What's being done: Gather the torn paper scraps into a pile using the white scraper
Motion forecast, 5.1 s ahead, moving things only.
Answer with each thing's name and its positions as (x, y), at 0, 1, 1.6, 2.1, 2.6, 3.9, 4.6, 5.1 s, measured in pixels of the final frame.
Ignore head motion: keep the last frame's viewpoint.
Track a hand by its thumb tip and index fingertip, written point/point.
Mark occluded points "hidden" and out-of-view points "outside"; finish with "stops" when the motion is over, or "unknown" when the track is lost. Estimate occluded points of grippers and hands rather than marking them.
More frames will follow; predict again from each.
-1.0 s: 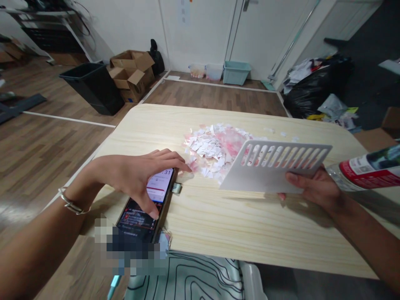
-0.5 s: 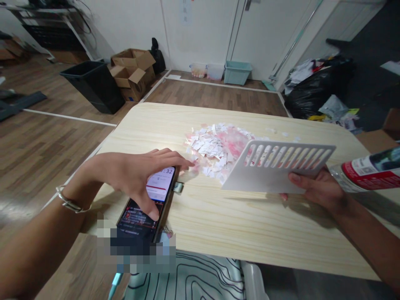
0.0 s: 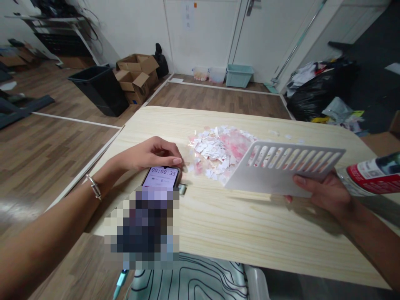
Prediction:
white slotted plastic scraper: (283, 169) (284, 171) (287, 171) (289, 157) hidden (308, 203) (272, 206) (267, 221)
left hand: (185, 165)/(178, 166) (154, 115)/(133, 134) (158, 130)/(144, 142) (162, 132)/(154, 124) (165, 132)/(157, 116) (175, 121)/(164, 110) (177, 117)/(167, 111) (176, 118)/(169, 111)
right hand: (276, 178)/(285, 171) (281, 178)/(290, 174) (277, 180)/(277, 176) (282, 169)/(278, 159) unknown

